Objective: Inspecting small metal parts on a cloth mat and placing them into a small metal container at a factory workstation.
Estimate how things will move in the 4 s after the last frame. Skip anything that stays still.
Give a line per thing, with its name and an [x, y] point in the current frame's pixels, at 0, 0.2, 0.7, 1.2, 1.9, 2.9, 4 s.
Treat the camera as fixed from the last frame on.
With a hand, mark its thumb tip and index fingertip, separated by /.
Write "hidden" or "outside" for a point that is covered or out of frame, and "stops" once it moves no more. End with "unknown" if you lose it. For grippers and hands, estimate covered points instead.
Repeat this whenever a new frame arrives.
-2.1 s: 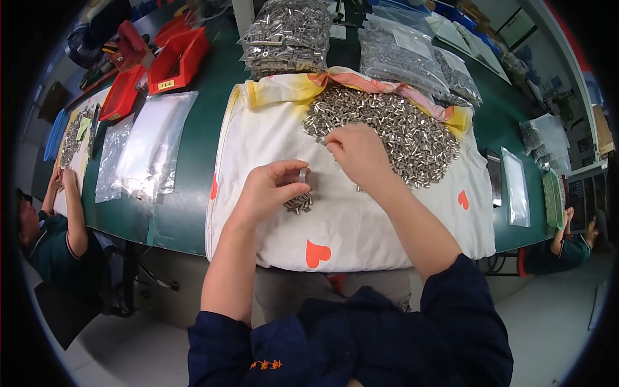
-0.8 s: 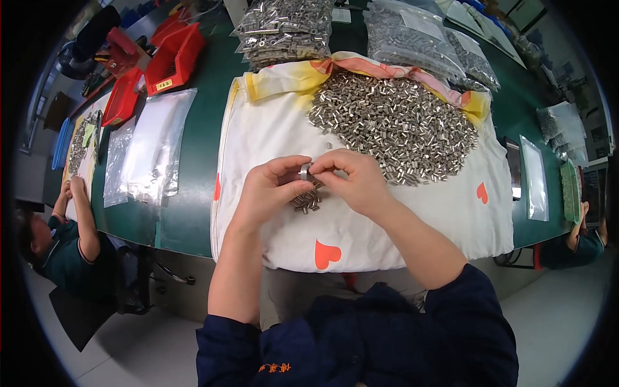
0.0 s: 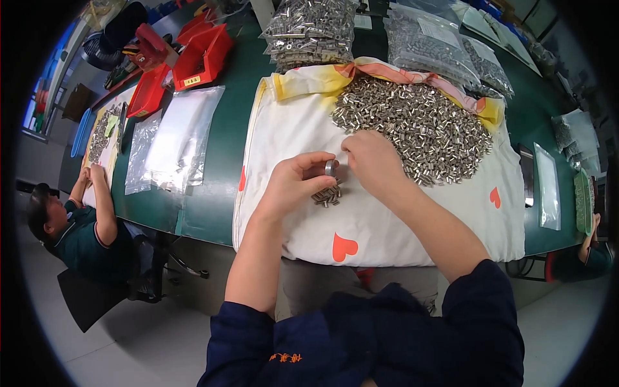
right hand: [352, 154]/[350, 153] [350, 163]/[345, 159] [339, 170]/[342, 165] [342, 172]/[344, 166] [340, 166]/[336, 158] [337, 168]/[338, 163] [372, 158]/[370, 155]

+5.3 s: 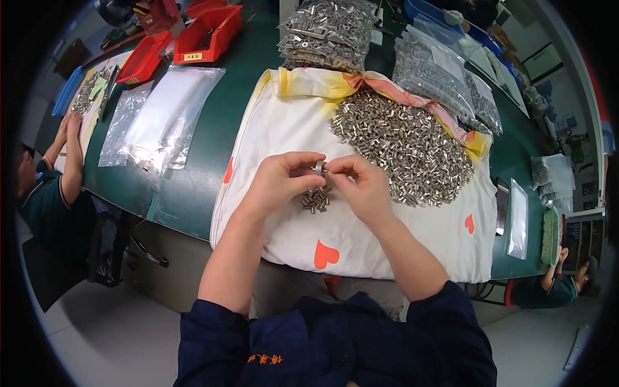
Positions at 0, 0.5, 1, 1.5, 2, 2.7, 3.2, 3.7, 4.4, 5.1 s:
metal ring gauge: [319, 168] [322, 173] [322, 171] [320, 168] [315, 173] [292, 136] [283, 128] [266, 154] [235, 204] [270, 194]
left hand: [318, 181]/[320, 159] [317, 186]/[322, 165] [322, 184]/[323, 164] [321, 179]/[323, 159] [315, 184]/[316, 163] [291, 140]/[295, 126] [288, 131]/[287, 121] [262, 174]/[270, 168] [238, 213]/[246, 192] [271, 200]/[273, 183]
right hand: [330, 172]/[333, 168] [363, 164]/[366, 160] [364, 161]/[367, 161] [332, 174]/[330, 169] [325, 176]/[327, 170] [426, 227]/[426, 221] [425, 221]/[423, 215] [427, 202]/[427, 194] [430, 205]/[429, 201] [425, 229]/[424, 227]

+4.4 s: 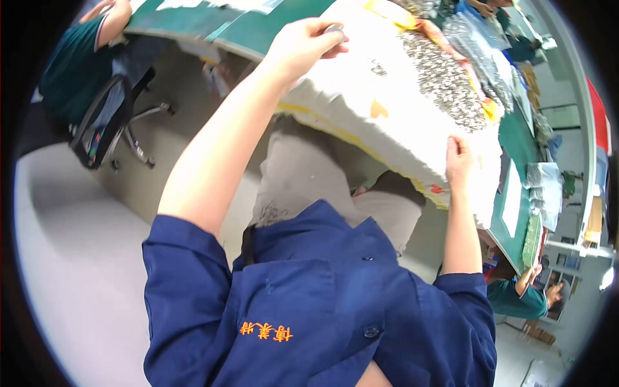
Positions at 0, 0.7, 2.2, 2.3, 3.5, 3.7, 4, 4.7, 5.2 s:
metal ring gauge: [335, 31] [347, 55] [337, 45] [336, 44] [353, 37] [330, 42] [318, 47] [316, 52] [394, 69]
left hand: [341, 33]/[345, 30] [347, 57]/[351, 49] [340, 47]/[343, 38] [339, 47]/[342, 38] [355, 41]/[355, 33] [337, 46]/[337, 37] [321, 48]/[321, 40] [318, 53]/[319, 46] [389, 67]/[395, 66]
right hand: [454, 139]/[453, 137] [449, 154]/[449, 151] [448, 151]/[448, 145] [447, 151]/[447, 145] [455, 148]/[453, 142] [444, 146]/[444, 139] [436, 152]/[439, 142] [436, 154]/[439, 146] [417, 65]/[415, 60]

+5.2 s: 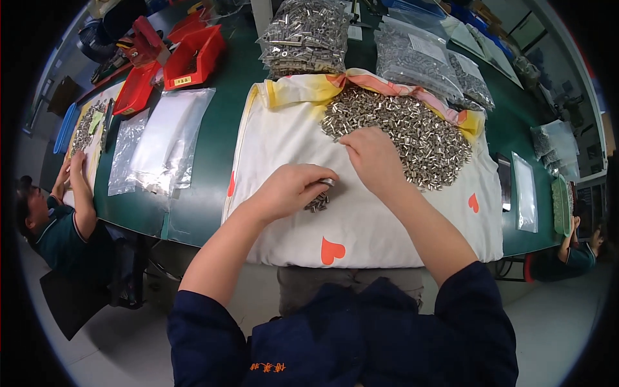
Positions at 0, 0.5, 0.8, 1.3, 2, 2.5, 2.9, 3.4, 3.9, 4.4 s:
metal ring gauge: [326, 182] [320, 198] [296, 162] [308, 165] [309, 169] [307, 183] [311, 184] [308, 169] [312, 171] [314, 183]
left hand: [319, 185]/[327, 175] [318, 205]/[327, 196] [298, 162]/[302, 153] [301, 167]/[308, 153] [306, 179]/[309, 159] [304, 194]/[312, 176] [308, 194]/[316, 175] [304, 177]/[309, 158] [307, 180]/[311, 160] [310, 194]/[317, 175]
right hand: [351, 151]/[346, 145] [340, 151]/[336, 148] [337, 145]/[336, 144] [314, 167]/[310, 165] [318, 171]/[318, 165] [331, 160]/[331, 155] [336, 140]/[338, 140] [321, 173]/[321, 167] [323, 175]/[321, 169] [341, 136]/[341, 134]

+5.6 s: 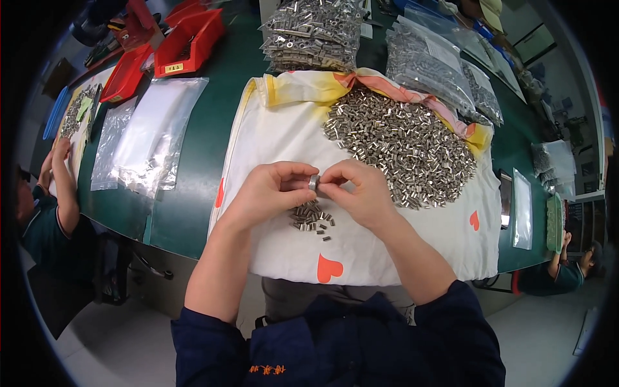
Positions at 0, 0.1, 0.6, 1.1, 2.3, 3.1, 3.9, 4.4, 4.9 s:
small metal sleeve: hidden hidden [337, 155] [320, 178] hidden hidden hidden hidden hidden
right hand: [326, 186]/[327, 179] [338, 165]/[339, 160] [340, 160]/[340, 159] [328, 182]/[328, 178] [350, 150]/[352, 147] [323, 183]/[323, 176] [351, 160]/[352, 155] [349, 156]/[350, 154] [348, 161]/[350, 158]

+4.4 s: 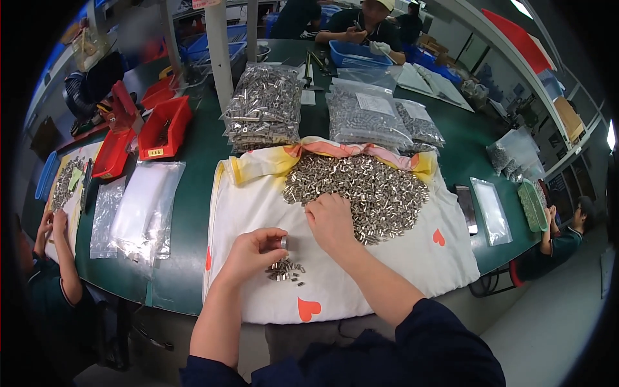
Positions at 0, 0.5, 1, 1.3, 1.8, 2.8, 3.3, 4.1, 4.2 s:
small metal sleeve: hidden [306, 213] [285, 234] [283, 235] hidden hidden hidden hidden hidden
small metal sleeve: hidden hidden hidden hidden hidden [293, 228] [284, 238] hidden hidden
right hand: [309, 213]/[310, 211] [307, 217]/[309, 214] [290, 237]/[292, 234] [288, 237]/[290, 233] [304, 223]/[305, 219] [297, 230]/[299, 226] [287, 241]/[289, 236] [302, 238]/[304, 229] [313, 240]/[315, 233]

